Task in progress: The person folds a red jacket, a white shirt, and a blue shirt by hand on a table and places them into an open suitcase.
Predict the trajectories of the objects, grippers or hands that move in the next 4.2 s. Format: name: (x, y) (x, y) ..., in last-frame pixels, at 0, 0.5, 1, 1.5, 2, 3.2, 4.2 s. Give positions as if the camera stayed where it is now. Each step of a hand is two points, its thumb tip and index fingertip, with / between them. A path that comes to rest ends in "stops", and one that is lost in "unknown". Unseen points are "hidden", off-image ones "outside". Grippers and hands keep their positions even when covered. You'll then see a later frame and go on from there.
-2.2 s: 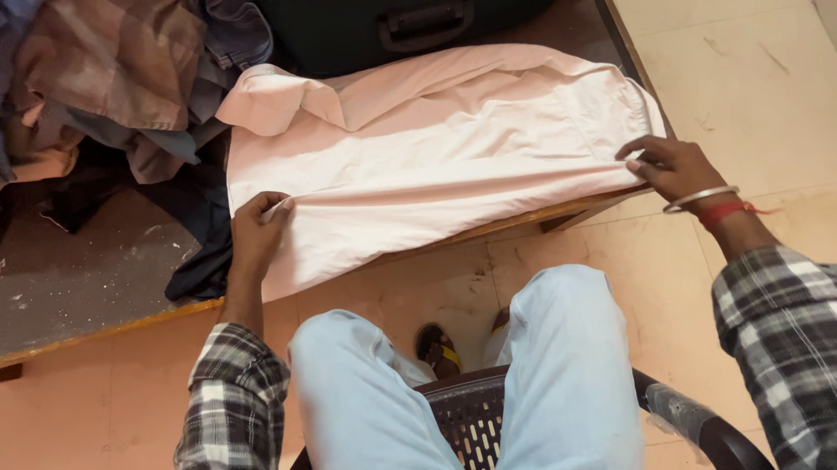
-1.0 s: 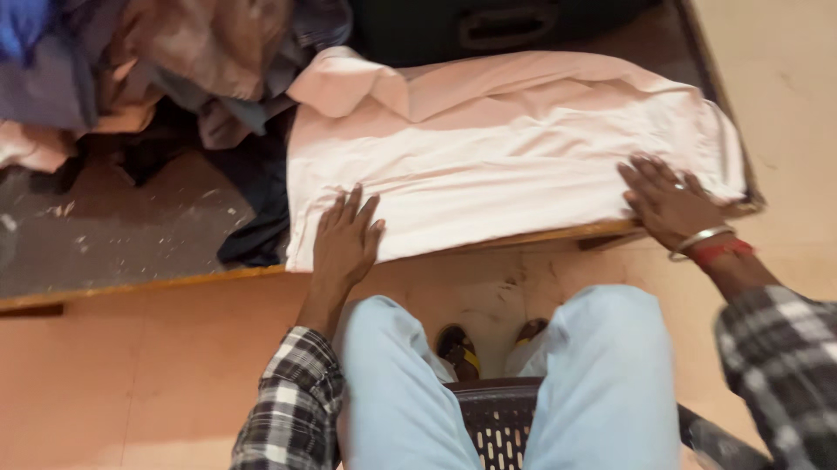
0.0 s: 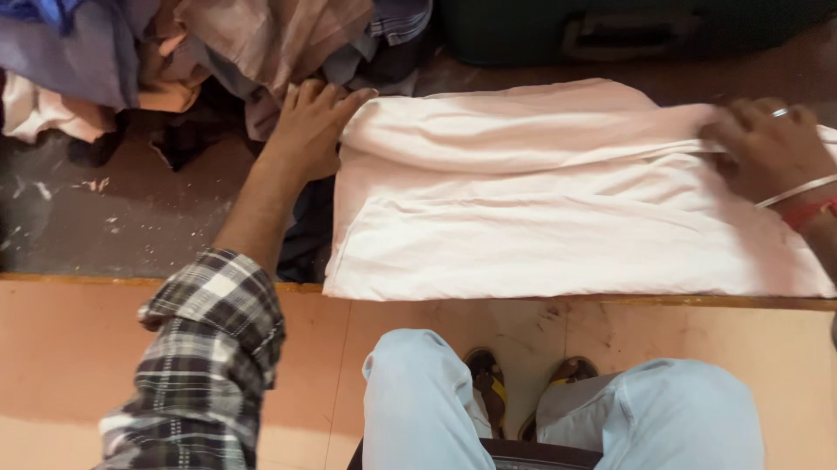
white shirt: (562, 196) (576, 204) (577, 208) (577, 205) (557, 208) (564, 196) (560, 196)
left hand: (328, 153)/(370, 92) (358, 116)/(358, 101) (351, 114)/(350, 104) (360, 117)/(351, 107) (423, 155)/(429, 113) (371, 128)/(364, 102) (351, 114)/(357, 104)
right hand: (719, 160)/(715, 138) (680, 100)/(694, 103) (669, 136)/(674, 109) (657, 87)/(670, 78) (595, 144)/(592, 94) (669, 112)/(680, 87) (661, 94)/(665, 87)

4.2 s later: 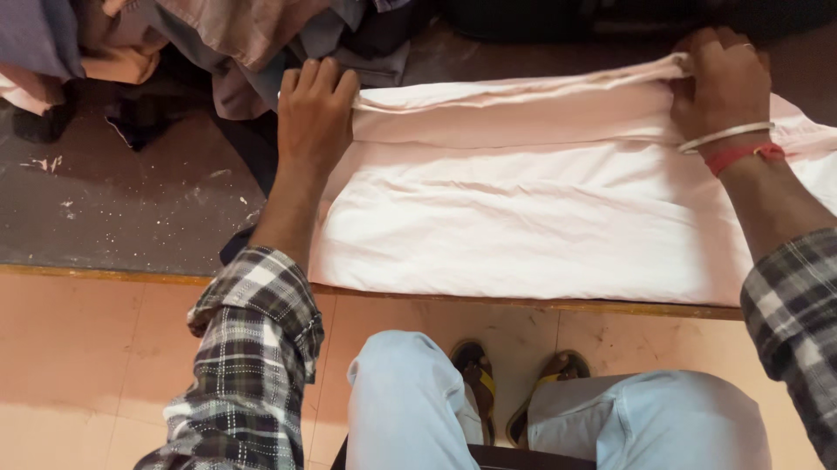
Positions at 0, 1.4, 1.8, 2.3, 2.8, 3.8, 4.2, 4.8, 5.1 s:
white shirt: (569, 189) (591, 228) (582, 231) (588, 219) (579, 227) (591, 227) (598, 218) (601, 247) (614, 248)
left hand: (339, 92)/(345, 80) (329, 162)/(343, 132) (353, 194)/(379, 147) (540, 212)/(531, 162) (426, 192)/(406, 150) (390, 192)/(364, 154) (393, 181)/(367, 145) (399, 325)/(405, 288) (371, 300)/(383, 287)
right hand: (688, 76)/(693, 69) (724, 138)/(729, 144) (678, 174)/(692, 135) (590, 209)/(613, 158) (587, 215)/(611, 165) (545, 214)/(553, 166) (712, 171)/(742, 120) (791, 357)/(789, 316) (802, 340)/(794, 314)

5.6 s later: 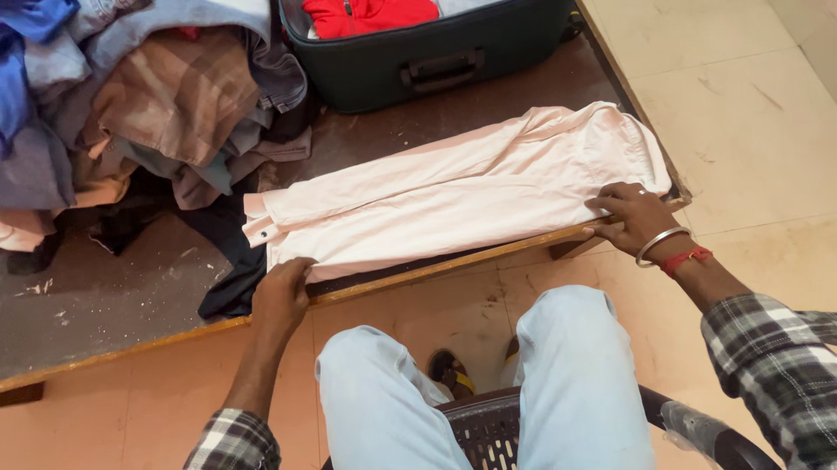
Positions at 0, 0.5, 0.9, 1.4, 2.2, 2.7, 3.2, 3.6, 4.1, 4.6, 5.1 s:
white shirt: (468, 192) (467, 193) (462, 200) (463, 199) (466, 192) (465, 184) (457, 189) (458, 191) (474, 191) (451, 203) (463, 202)
left hand: (303, 273)/(310, 260) (295, 278)/(302, 270) (358, 290)/(358, 259) (391, 252)/(394, 246) (347, 250)/(342, 241) (312, 240)/(289, 243) (396, 255)/(390, 220) (436, 266)/(425, 230) (347, 276)/(328, 249) (296, 298)/(295, 289) (310, 288)/(300, 271)
right hand: (590, 229)/(592, 206) (589, 224)/(587, 209) (585, 224)/(577, 207) (515, 244)/(524, 218) (534, 208)/(531, 202) (521, 195)/(533, 186) (516, 196)/(532, 187) (473, 240)/(474, 204) (501, 236)/(499, 202) (562, 234)/(565, 223) (535, 250)/(535, 232)

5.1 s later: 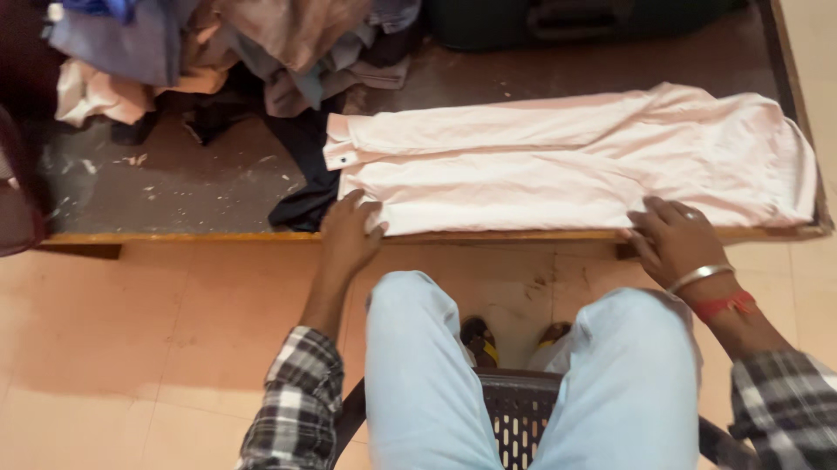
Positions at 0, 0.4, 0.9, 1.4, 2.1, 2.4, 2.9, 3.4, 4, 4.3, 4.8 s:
white shirt: (565, 164) (556, 160) (558, 159) (559, 158) (553, 166) (547, 164) (554, 165) (547, 160) (545, 171) (551, 171) (555, 171)
left hand: (380, 218)/(375, 199) (381, 149)/(389, 126) (378, 132)/(382, 127) (372, 119)/(378, 108) (380, 176)/(386, 171) (388, 167)/(386, 164) (397, 173)/(391, 152) (524, 181)/(520, 138) (353, 173)/(321, 160) (361, 173)/(327, 181) (370, 173)/(337, 184)
right hand: (629, 235)/(634, 215) (620, 151)/(619, 125) (622, 112)/(615, 91) (647, 96)/(643, 80) (661, 143)/(664, 136) (686, 130)/(694, 89) (716, 99)/(719, 101) (611, 134)/(609, 104) (575, 174)/(584, 137) stops

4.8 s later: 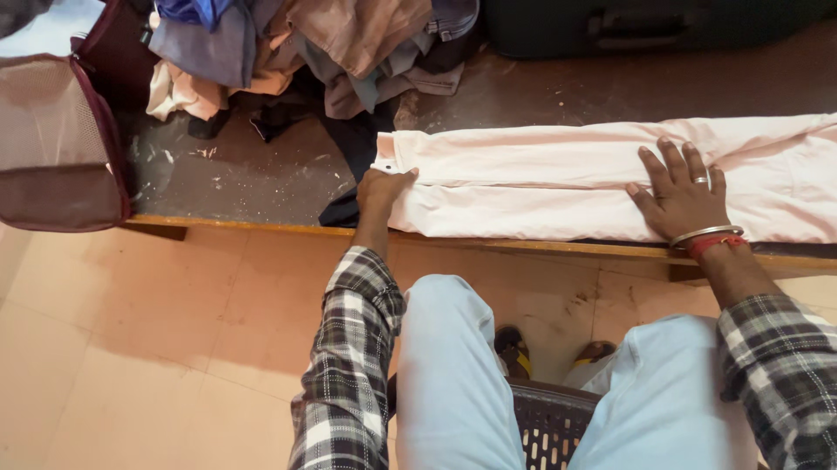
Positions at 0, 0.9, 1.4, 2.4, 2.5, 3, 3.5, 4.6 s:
white shirt: (608, 181) (601, 178) (593, 172) (631, 163) (631, 165) (648, 167) (643, 168) (663, 173)
left hand: (417, 173)/(384, 182) (425, 165)/(409, 152) (469, 134)/(449, 99) (541, 243)/(483, 169) (535, 241)/(489, 170) (538, 227)/(529, 175) (566, 220)/(532, 176) (545, 171)/(517, 129)
right hand: (632, 188)/(645, 150) (502, 133)/(482, 135) (527, 115)/(491, 122) (589, 93)/(543, 96) (586, 93)/(545, 96) (557, 128)/(557, 118) (513, 174)/(527, 140) (540, 195)/(536, 159)

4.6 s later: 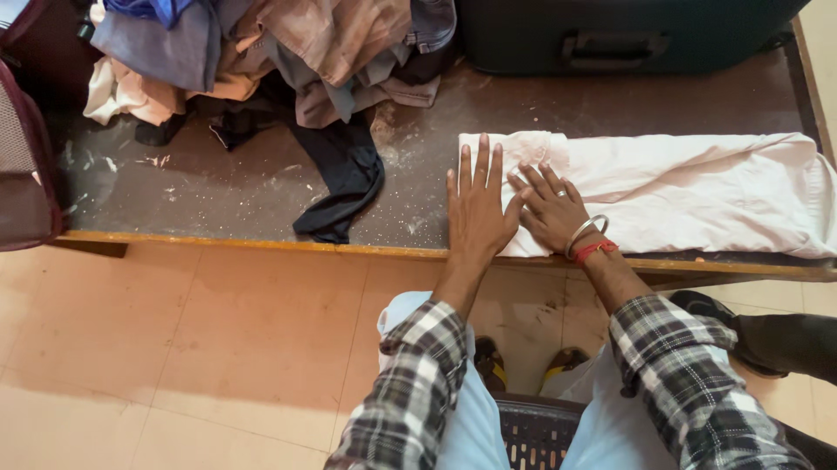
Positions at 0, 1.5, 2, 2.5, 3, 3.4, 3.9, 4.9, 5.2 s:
white shirt: (634, 193) (641, 196) (640, 193) (613, 193) (611, 194) (612, 198) (607, 193) stops
left hand: (525, 191)/(496, 148) (474, 202)/(437, 184) (478, 196)/(456, 197) (455, 193)/(426, 169) (506, 223)/(494, 184) (511, 219)/(494, 184) stops
right hand: (516, 213)/(511, 177) (529, 215)/(544, 182) (526, 218)/(536, 189) (524, 218)/(530, 187) (496, 190)/(502, 158) (560, 190)/(576, 150) (565, 217)/(575, 177) (572, 213)/(587, 182) (574, 213)/(589, 183)

